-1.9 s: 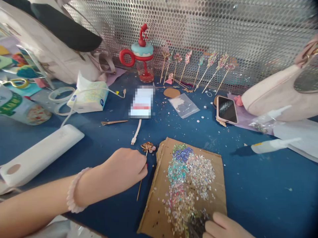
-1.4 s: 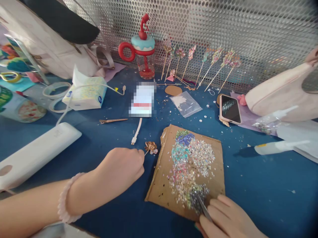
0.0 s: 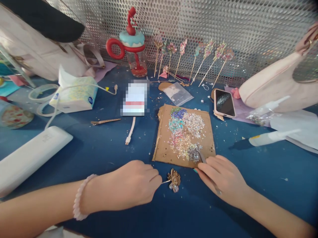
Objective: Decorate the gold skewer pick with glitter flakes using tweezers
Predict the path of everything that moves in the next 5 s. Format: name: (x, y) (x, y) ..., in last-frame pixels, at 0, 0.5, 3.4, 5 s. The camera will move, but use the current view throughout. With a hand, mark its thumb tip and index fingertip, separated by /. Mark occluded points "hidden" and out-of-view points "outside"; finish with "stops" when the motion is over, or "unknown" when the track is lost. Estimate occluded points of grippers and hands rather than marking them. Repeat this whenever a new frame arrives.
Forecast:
gold flower skewer pick: (173, 180) (177, 184) (178, 185) (179, 186)
metal tweezers: (209, 171) (210, 171) (227, 183) (222, 164)
right hand: (200, 169)/(199, 170) (201, 170)/(200, 171) (230, 199)/(224, 197) (211, 164)/(210, 161)

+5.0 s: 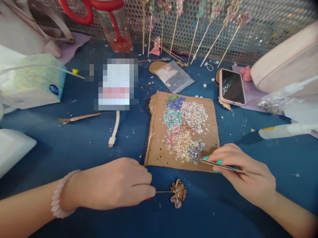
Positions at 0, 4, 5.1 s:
metal tweezers: (231, 169) (226, 174) (230, 177)
left hand: (147, 190)/(146, 195) (150, 194)/(153, 193) (140, 189)/(158, 192)
right hand: (215, 166)/(216, 165) (210, 172)/(215, 174) (210, 172)/(212, 176)

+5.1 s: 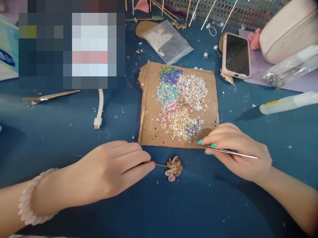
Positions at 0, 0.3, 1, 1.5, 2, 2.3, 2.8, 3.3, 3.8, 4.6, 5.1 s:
metal tweezers: (229, 151) (229, 151) (223, 149) (222, 148) (220, 149) (217, 150) (216, 150) (216, 152) (206, 173) (201, 203) (197, 207)
left hand: (135, 169)/(154, 171) (137, 168)/(154, 170) (140, 172)/(159, 175) (144, 175)/(159, 173) (146, 174)/(158, 173) (142, 174)/(159, 175) (140, 174)/(158, 175) (140, 175)/(159, 176) (147, 177)/(158, 177) (148, 173)/(160, 171) (148, 174)/(159, 171)
right hand: (207, 149)/(210, 151) (206, 148)/(209, 150) (201, 146)/(203, 148) (202, 145)/(204, 147) (199, 146)/(202, 149) (197, 149)/(200, 149) (196, 148)/(199, 149) (198, 152)/(199, 153) (188, 172)/(189, 176) (183, 196)/(185, 196) (181, 197)/(182, 196)

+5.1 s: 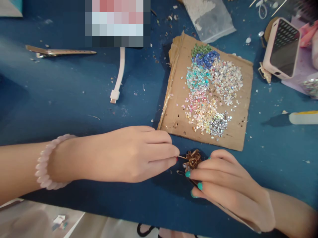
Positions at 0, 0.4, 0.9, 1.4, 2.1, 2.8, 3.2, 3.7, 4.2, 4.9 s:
gold flower skewer pick: (192, 159) (192, 160) (192, 160) (192, 160) (190, 165) stops
metal tweezers: (219, 205) (219, 205) (217, 205) (217, 205) (240, 186) (235, 177) stops
left hand: (169, 163)/(174, 161) (171, 163)/(170, 164) (168, 162)/(169, 167) (170, 161)/(170, 165) (174, 164)/(173, 164) (175, 163)/(174, 165) (175, 166)/(173, 165) (178, 166)/(172, 164) (177, 166)/(171, 165) unknown
right hand: (199, 191)/(200, 191) (200, 193)/(199, 191) (199, 191)/(201, 190) (198, 193)/(198, 193) (212, 175)/(208, 179) (208, 169)/(209, 172) (209, 169)/(209, 171) (208, 171)/(209, 172) (209, 171)/(209, 174) (208, 169)/(209, 172)

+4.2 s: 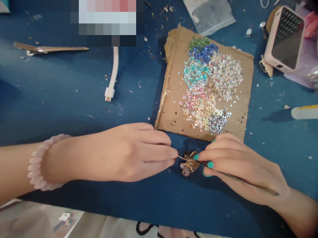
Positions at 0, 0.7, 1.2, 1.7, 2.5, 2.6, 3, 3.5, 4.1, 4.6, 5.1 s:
gold flower skewer pick: (189, 164) (190, 164) (191, 164) (181, 161) (166, 121) (166, 111) (166, 139) (161, 159) (164, 204) (165, 151) (162, 153)
metal tweezers: (233, 176) (233, 175) (252, 167) (241, 158) (271, 122) (275, 123) (281, 137) (288, 186) (283, 194) (292, 160) (284, 154)
cardboard tray of glitter flakes: (206, 85) (206, 85) (206, 85) (206, 85) (206, 85) (206, 85) (215, 122) (210, 160) (208, 182) (210, 180) (216, 188)
right hand: (208, 169)/(207, 172) (207, 166)/(208, 170) (222, 162)/(227, 165) (222, 155)/(226, 156) (279, 122)/(267, 116) (283, 127)/(267, 117) (292, 144)/(272, 130) (294, 199)/(276, 173) (288, 211)/(274, 182) (294, 167)/(275, 150) (290, 161)/(272, 145)

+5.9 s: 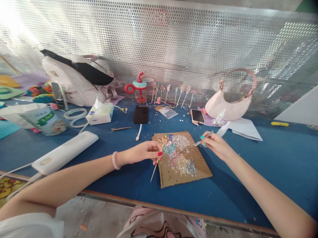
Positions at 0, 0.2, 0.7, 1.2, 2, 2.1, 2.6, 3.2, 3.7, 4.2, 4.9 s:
metal tweezers: (203, 139) (203, 139) (202, 139) (200, 143) (199, 147) (199, 147) (198, 147) (199, 148) (198, 149) (199, 148) (196, 154)
right hand: (202, 138)/(203, 138) (201, 138)/(203, 139) (200, 139)/(199, 140) (198, 147)/(198, 147) (196, 150)/(195, 151) (196, 150)/(195, 151) (196, 151)/(195, 152) (196, 151)/(195, 153) (195, 152)/(193, 154) (195, 151)/(193, 152) (193, 157)/(192, 159)

